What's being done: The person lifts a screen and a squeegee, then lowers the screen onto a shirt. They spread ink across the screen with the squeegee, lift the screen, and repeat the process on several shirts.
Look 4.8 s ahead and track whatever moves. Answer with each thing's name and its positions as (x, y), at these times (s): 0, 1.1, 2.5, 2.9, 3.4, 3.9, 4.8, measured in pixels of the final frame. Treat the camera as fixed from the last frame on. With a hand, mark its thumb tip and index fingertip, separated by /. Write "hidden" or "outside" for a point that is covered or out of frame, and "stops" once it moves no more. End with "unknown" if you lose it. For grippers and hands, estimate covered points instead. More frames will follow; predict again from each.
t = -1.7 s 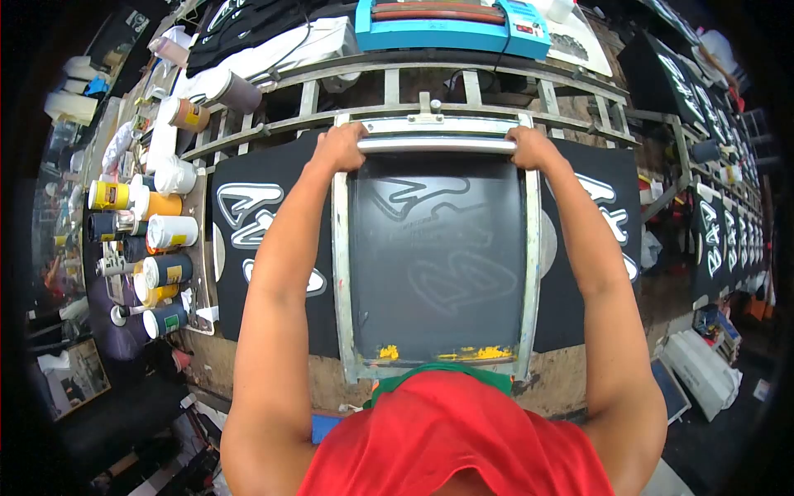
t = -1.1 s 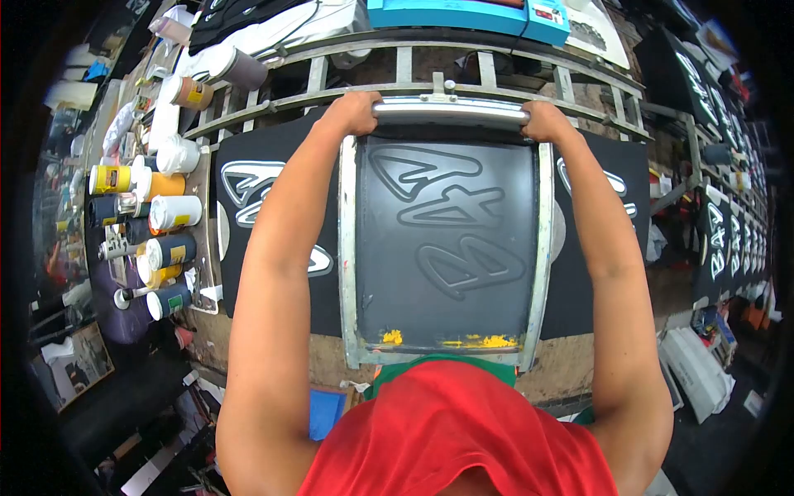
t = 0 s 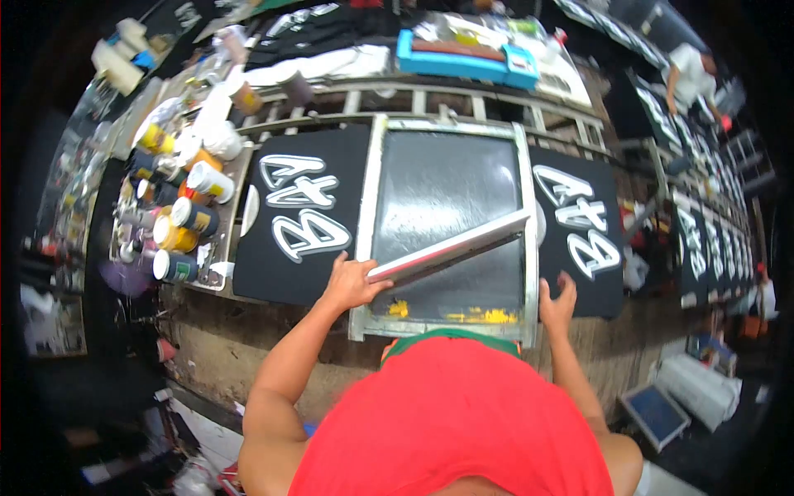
metal-framed printing screen: (449, 223) (569, 262) (578, 243) (585, 235) (581, 242) (577, 234) (577, 234)
aluminum-handled squeegee: (449, 247) (527, 249) (599, 249) (610, 235) (603, 243) (624, 214) (613, 290)
left hand: (386, 282)/(377, 270) (486, 284)/(479, 276) (587, 289)/(568, 286) (600, 275)/(579, 274) (594, 282)/(574, 280) (596, 230)/(592, 223) (576, 292)/(579, 273)
right hand: (542, 281)/(563, 271) (601, 371)/(587, 385) (650, 301)/(639, 318) (660, 291)/(646, 304) (649, 291)/(637, 304) (658, 221)/(664, 194) (639, 291)/(635, 277)

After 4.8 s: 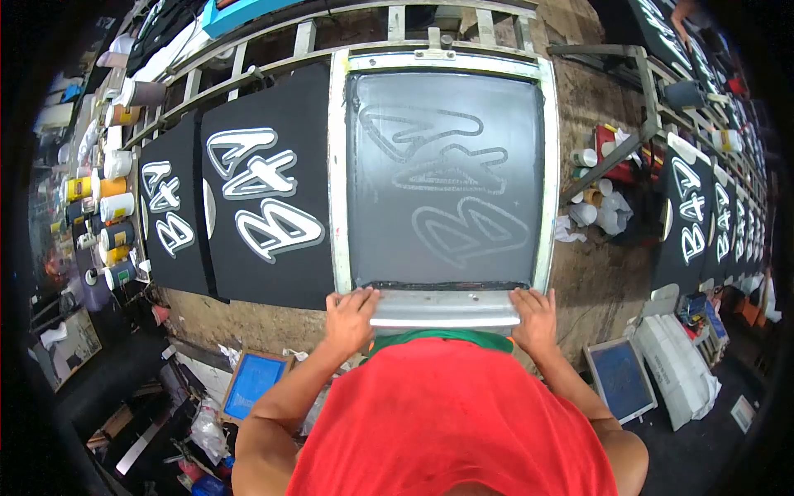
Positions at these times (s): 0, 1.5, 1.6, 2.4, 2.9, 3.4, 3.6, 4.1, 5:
metal-framed printing screen: (444, 188) (444, 188) (444, 188) (444, 188) (444, 188) (444, 188) (444, 188) (444, 201) (606, 372)
aluminum-handled squeegee: (444, 312) (450, 262) (446, 315) (449, 63) (450, 64) (449, 184) (443, 308) (405, 297) (606, 383)
left hand: (365, 313)/(375, 286) (361, 266)/(373, 240) (364, 313)/(373, 289) (353, 71)/(365, 43) (361, 65)/(371, 39) (353, 183)/(365, 170) (356, 307)/(367, 293) (355, 333)/(340, 310) (558, 381)/(553, 364)
right hand: (514, 313)/(514, 288) (534, 267)/(522, 241) (525, 314)/(514, 293) (536, 79)/(532, 63) (535, 74)/(528, 58) (539, 191)/(529, 171) (524, 316)/(518, 297) (561, 311)/(544, 310) (590, 457)/(578, 447)

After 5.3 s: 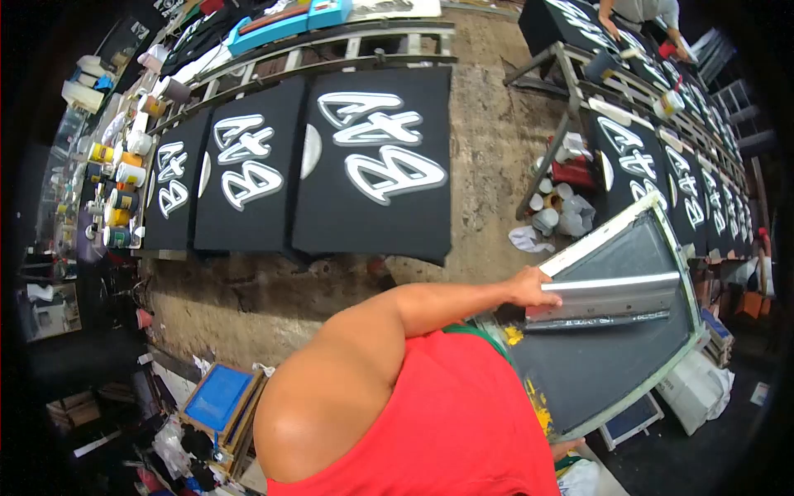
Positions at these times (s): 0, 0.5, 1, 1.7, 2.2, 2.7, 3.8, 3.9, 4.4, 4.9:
metal-framed printing screen: (598, 332) (641, 290) (638, 203) (638, 186) (635, 192) (632, 181) stops
aluminum-handled squeegee: (603, 301) (666, 272) (664, 193) (678, 184) (668, 193) (682, 178) (679, 155) (670, 139) (667, 166) (656, 127)
left hand: (557, 300)/(550, 295) (639, 282)/(626, 272) (651, 216)/(637, 214) (674, 211)/(662, 210) (662, 218)/(644, 216) (674, 209)/(661, 207) (660, 140)/(662, 132) (647, 123)/(648, 117) (646, 155)/(646, 146) (632, 113)/(634, 106)

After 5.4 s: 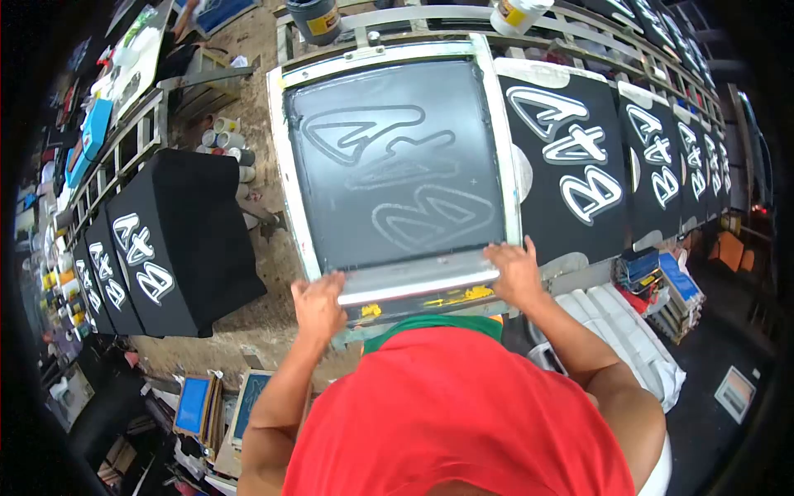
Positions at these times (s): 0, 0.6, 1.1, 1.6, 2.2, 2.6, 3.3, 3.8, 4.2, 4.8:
metal-framed printing screen: (399, 177) (399, 177) (399, 177) (399, 177) (399, 177) (399, 177) (399, 177) (439, 196) (568, 185) (574, 183)
aluminum-handled squeegee: (418, 279) (396, 197) (387, 183) (370, 65) (374, 64) (379, 107) (397, 296) (430, 260) (607, 225) (622, 219)
left hand: (332, 299)/(339, 270) (305, 217)/(314, 197) (281, 206)/(288, 186) (284, 95)/(283, 69) (285, 92)/(292, 76) (287, 136)/(294, 120) (341, 350)/(328, 335) (405, 331)/(394, 319) (583, 282)/(563, 274) (604, 269)/(580, 262)
right hand: (502, 271)/(488, 247) (490, 187)/(474, 166) (497, 168)/(483, 152) (464, 63)/(455, 45) (462, 58)/(459, 49) (476, 101)/(465, 88) (527, 289)/(541, 274) (580, 286)/(557, 291) (666, 261)/(647, 267) (663, 254)/(654, 254)

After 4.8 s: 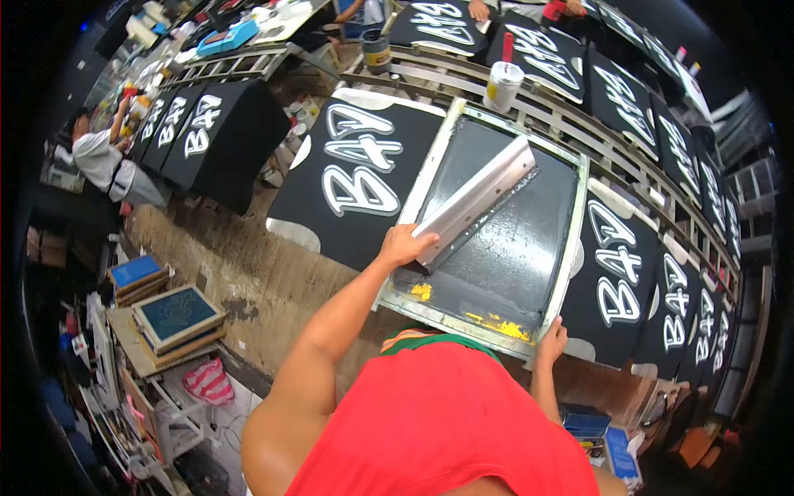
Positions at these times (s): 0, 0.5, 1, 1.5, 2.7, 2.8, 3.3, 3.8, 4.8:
aluminum-handled squeegee: (475, 203) (498, 185) (524, 134) (519, 136) (526, 165) (525, 159) (533, 133) (536, 139) (517, 165)
left hand: (437, 235)/(423, 229) (445, 204)/(430, 195) (466, 109)/(475, 107) (464, 116)/(468, 112) (483, 120)/(496, 115) (483, 114)/(497, 110) (480, 111)/(488, 105) (484, 107)/(494, 107) (457, 163)/(483, 143)
right hand: (558, 314)/(553, 322) (566, 247)/(587, 229) (571, 160)/(566, 152) (567, 159)/(563, 153) (557, 221)/(564, 199) (553, 210)/(561, 189) (583, 158)/(579, 149) (584, 174)/(578, 164) (569, 181)/(562, 158)

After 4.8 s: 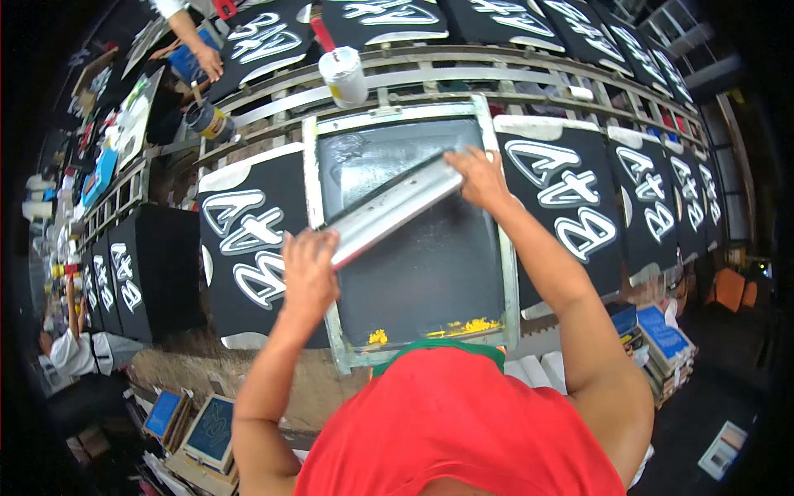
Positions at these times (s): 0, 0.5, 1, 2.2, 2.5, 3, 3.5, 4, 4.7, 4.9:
aluminum-handled squeegee: (392, 211) (398, 184) (393, 133) (422, 324) (402, 184) (423, 287) (399, 159) (394, 123) stops
left hand: (324, 264)/(334, 228) (316, 202)/(327, 173) (321, 149)/(331, 132) (350, 331)/(355, 310) (324, 193)/(334, 178) (347, 299)/(354, 277) (320, 171)/(322, 155) (328, 140)/(332, 119) (320, 134)/(330, 121) (323, 134)/(330, 123)
right hand: (469, 175)/(448, 153) (478, 184)/(464, 161) (468, 126)/(456, 117) (498, 320)/(484, 301) (477, 179)/(464, 160) (497, 280)/(486, 261) (479, 153)/(469, 141) (462, 128)/(457, 104) (464, 114)/(459, 108) (464, 117)/(463, 111)

